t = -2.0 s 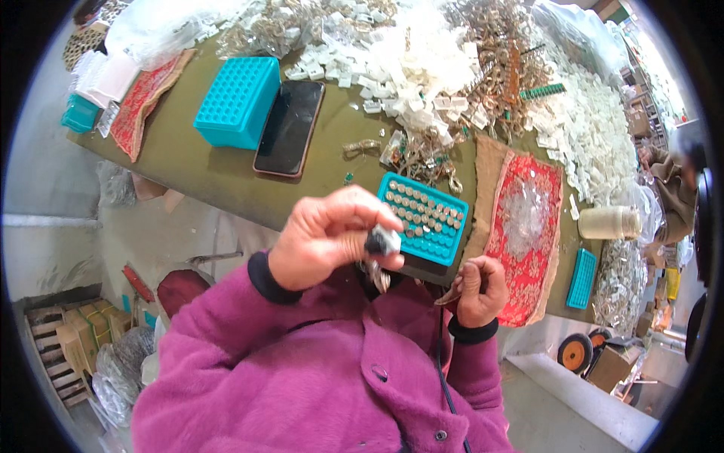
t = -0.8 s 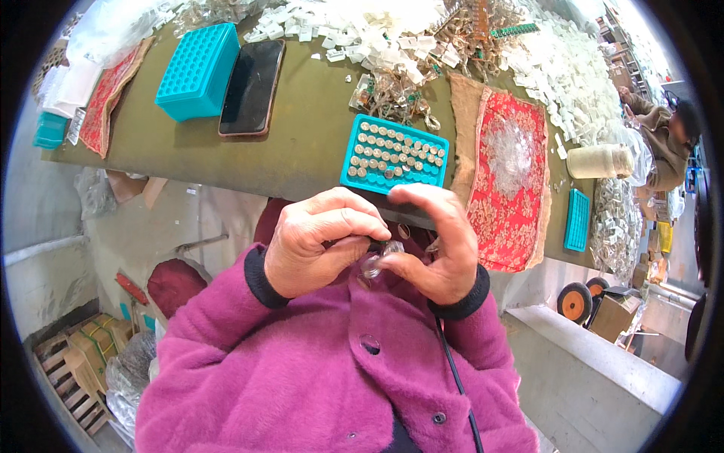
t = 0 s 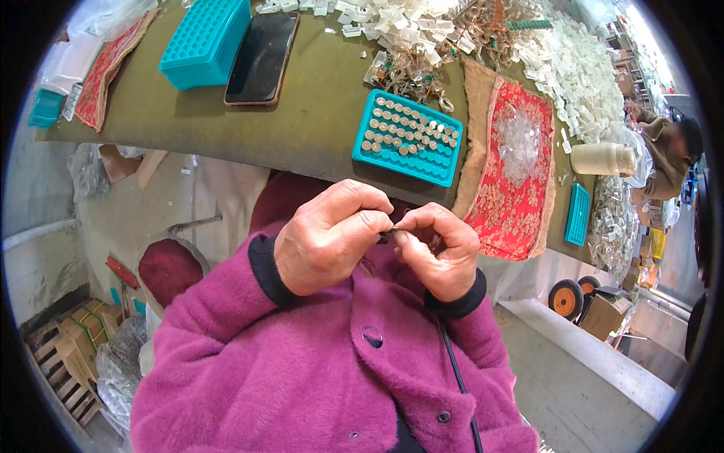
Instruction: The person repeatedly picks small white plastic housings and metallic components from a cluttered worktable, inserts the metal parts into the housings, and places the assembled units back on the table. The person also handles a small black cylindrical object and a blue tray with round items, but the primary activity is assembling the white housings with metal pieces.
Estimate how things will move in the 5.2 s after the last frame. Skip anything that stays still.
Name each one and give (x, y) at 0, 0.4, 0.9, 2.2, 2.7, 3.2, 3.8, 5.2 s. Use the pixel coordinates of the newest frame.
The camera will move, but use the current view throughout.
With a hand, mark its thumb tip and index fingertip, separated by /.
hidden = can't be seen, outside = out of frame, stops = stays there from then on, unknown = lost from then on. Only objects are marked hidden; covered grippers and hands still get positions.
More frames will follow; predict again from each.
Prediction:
white plastic battery housing: hidden hidden hidden (332, 139) (373, 210) (371, 222) (362, 214) (369, 206)
coiled LED wire with circuit board: (394, 232) (398, 227) (446, 228) (454, 220) (412, 221) hidden hidden (431, 235)
left hand: (370, 232)/(387, 221) (373, 226)/(388, 214) (386, 220)/(402, 210) (337, 163)/(343, 130) (377, 226)/(387, 199) (376, 237)/(386, 210) (368, 230)/(376, 202) (374, 220)/(385, 200)
right hand: (402, 236)/(401, 229) (411, 236)/(412, 229) (418, 228)/(422, 214) (464, 193)/(470, 188) (404, 230)/(415, 216) (388, 234)/(398, 220) (398, 231)/(404, 221) (394, 225)/(400, 222)

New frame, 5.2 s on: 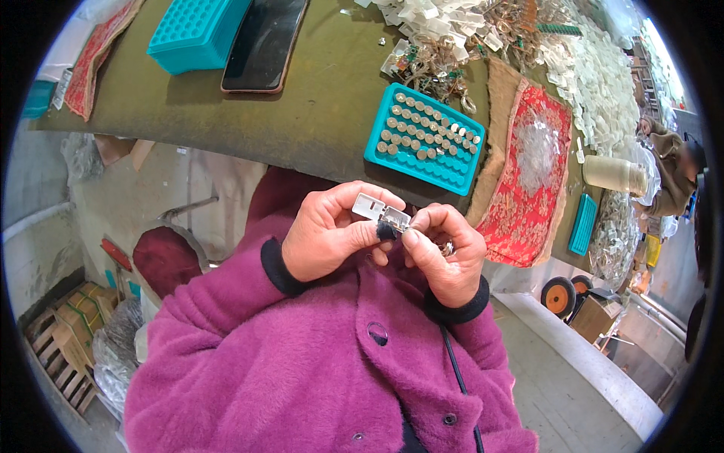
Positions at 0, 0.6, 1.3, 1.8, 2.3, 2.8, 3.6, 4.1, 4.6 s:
white plastic battery housing: (380, 212) (376, 207) (383, 222) (383, 212) (369, 204) (381, 194) (412, 205) (403, 204) (400, 201)
coiled LED wire with circuit board: (443, 246) (439, 244) (442, 243) (451, 237) (404, 226) (418, 219) (426, 205) (417, 223) (409, 237)
left hand: (385, 228)/(398, 205) (379, 220)/(394, 198) (379, 231)/(395, 206) (374, 221)/(398, 201) (365, 211)/(386, 201) (384, 213)/(402, 197) (404, 231)/(417, 204) (399, 233)/(412, 205) (396, 228)/(411, 211)
right hand: (405, 233)/(411, 229) (405, 233)/(414, 231) (407, 223)/(421, 223) (418, 222)/(415, 225) (443, 176)/(461, 142) (446, 162)/(451, 146) (420, 223)/(422, 221) (425, 233)/(427, 221) (451, 201)/(459, 194)

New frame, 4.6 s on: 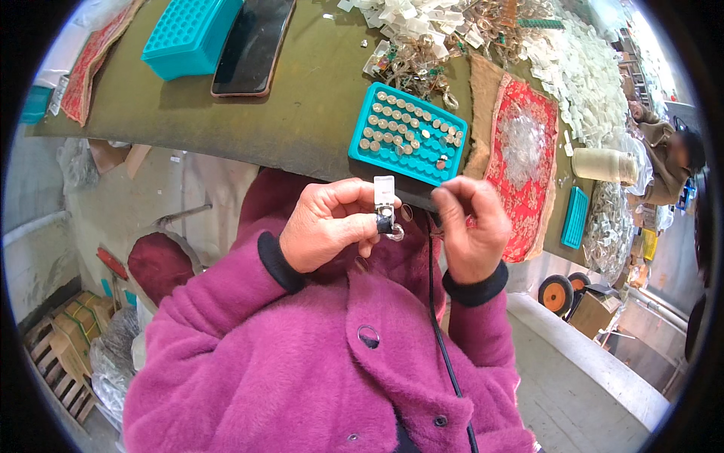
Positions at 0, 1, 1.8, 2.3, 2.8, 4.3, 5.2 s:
white plastic battery housing: (385, 197) (388, 195) (383, 212) (383, 233) (382, 244) (392, 231) (389, 231)
coiled LED wire with circuit board: (395, 232) hidden (387, 255) (382, 276) (389, 292) (417, 240) (363, 259)
left hand: (381, 223)/(397, 207) (385, 224)/(397, 194) (374, 242)/(392, 227) (379, 257)/(394, 223) (374, 251)/(386, 225) (381, 239)/(395, 223) (376, 234)/(382, 211)
right hand: (436, 196)/(444, 189) (405, 224)/(405, 224) (404, 233)/(407, 234) (394, 245)/(381, 253) (398, 243)/(387, 260) (508, 178)/(514, 175) (417, 233)/(422, 226)

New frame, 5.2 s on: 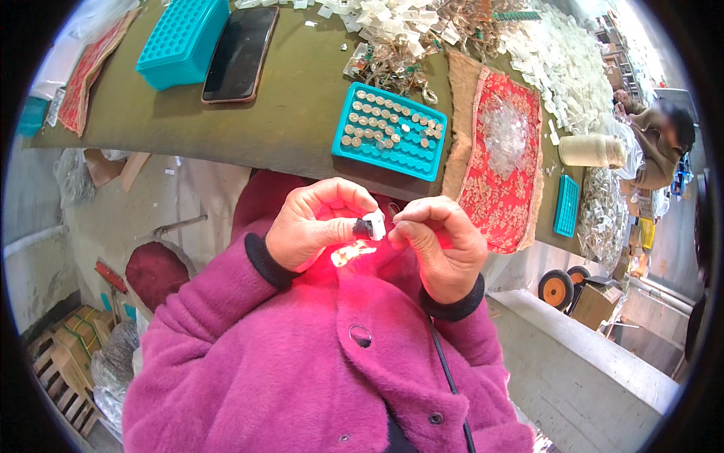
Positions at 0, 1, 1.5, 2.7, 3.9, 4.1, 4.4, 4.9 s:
tangled bunch of LED wire coils: (397, 71) (397, 71) (397, 71) (425, 67) (457, 100) stops
coiled LED wire with circuit board: hidden hidden hidden (473, 93) (472, 183) stops
left hand: (362, 227)/(367, 205) (353, 226)/(366, 217) (363, 229)/(375, 216) (393, 78)/(416, 54) (450, 171)/(471, 165) (443, 174)/(469, 159) (445, 170)/(468, 158) (442, 167)/(459, 147)
right hand: (403, 225)/(407, 217) (375, 233)/(383, 226) (388, 231)/(392, 221) (469, 104)/(475, 85) (468, 189)/(478, 181) (473, 184)/(482, 169) (468, 186)/(476, 171) (470, 185)/(483, 173)

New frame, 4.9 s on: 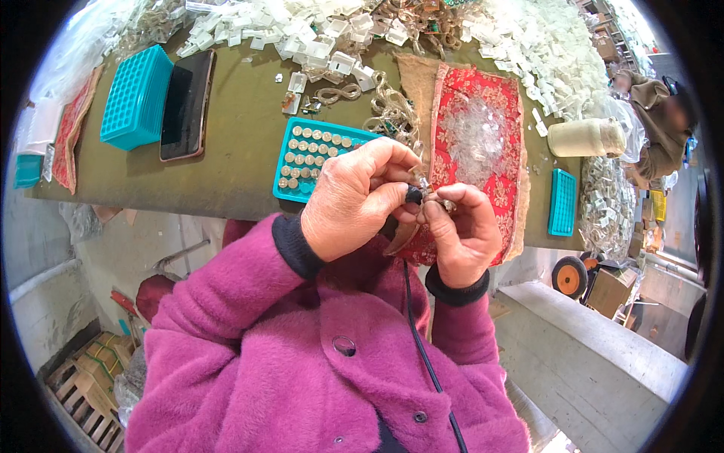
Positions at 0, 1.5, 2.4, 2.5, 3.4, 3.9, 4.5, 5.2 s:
coiled LED wire with circuit board: (439, 203) (434, 192) (450, 205) (450, 206) (450, 208) (450, 213) (448, 215) (443, 198)
left hand: (397, 190)/(414, 165) (401, 196)/(417, 172) (395, 192)/(409, 171) (395, 193)/(410, 172) (407, 198)/(416, 178) (408, 196)/(415, 180) (402, 188)/(416, 173) (408, 197)/(421, 185)

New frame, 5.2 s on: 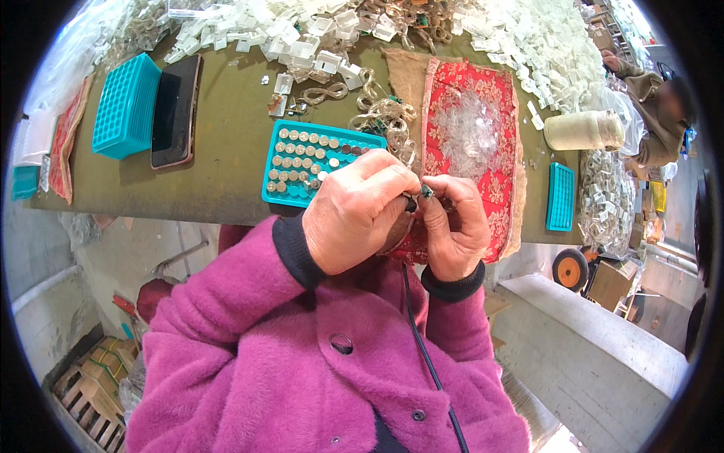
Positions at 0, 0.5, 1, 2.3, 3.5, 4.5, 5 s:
coiled LED wire with circuit board: (434, 197) (435, 206) (428, 202) (362, 220) (353, 246) (342, 232) (335, 228)
white plastic battery housing: (277, 104) (277, 104) (277, 104) (277, 104) hidden (238, 126) hidden
left hand: (399, 197)/(411, 185) (395, 191)/(417, 179) (410, 176)/(417, 172) (310, 219)/(318, 203) (275, 90)/(277, 80) (249, 129)/(249, 114) (258, 138)/(263, 124)
right hand: (427, 195)/(431, 178) (439, 194)/(435, 176) (425, 200)/(427, 187) (346, 218)/(345, 209) (347, 199)/(341, 188) (345, 200)/(342, 193) (329, 192)/(329, 180)

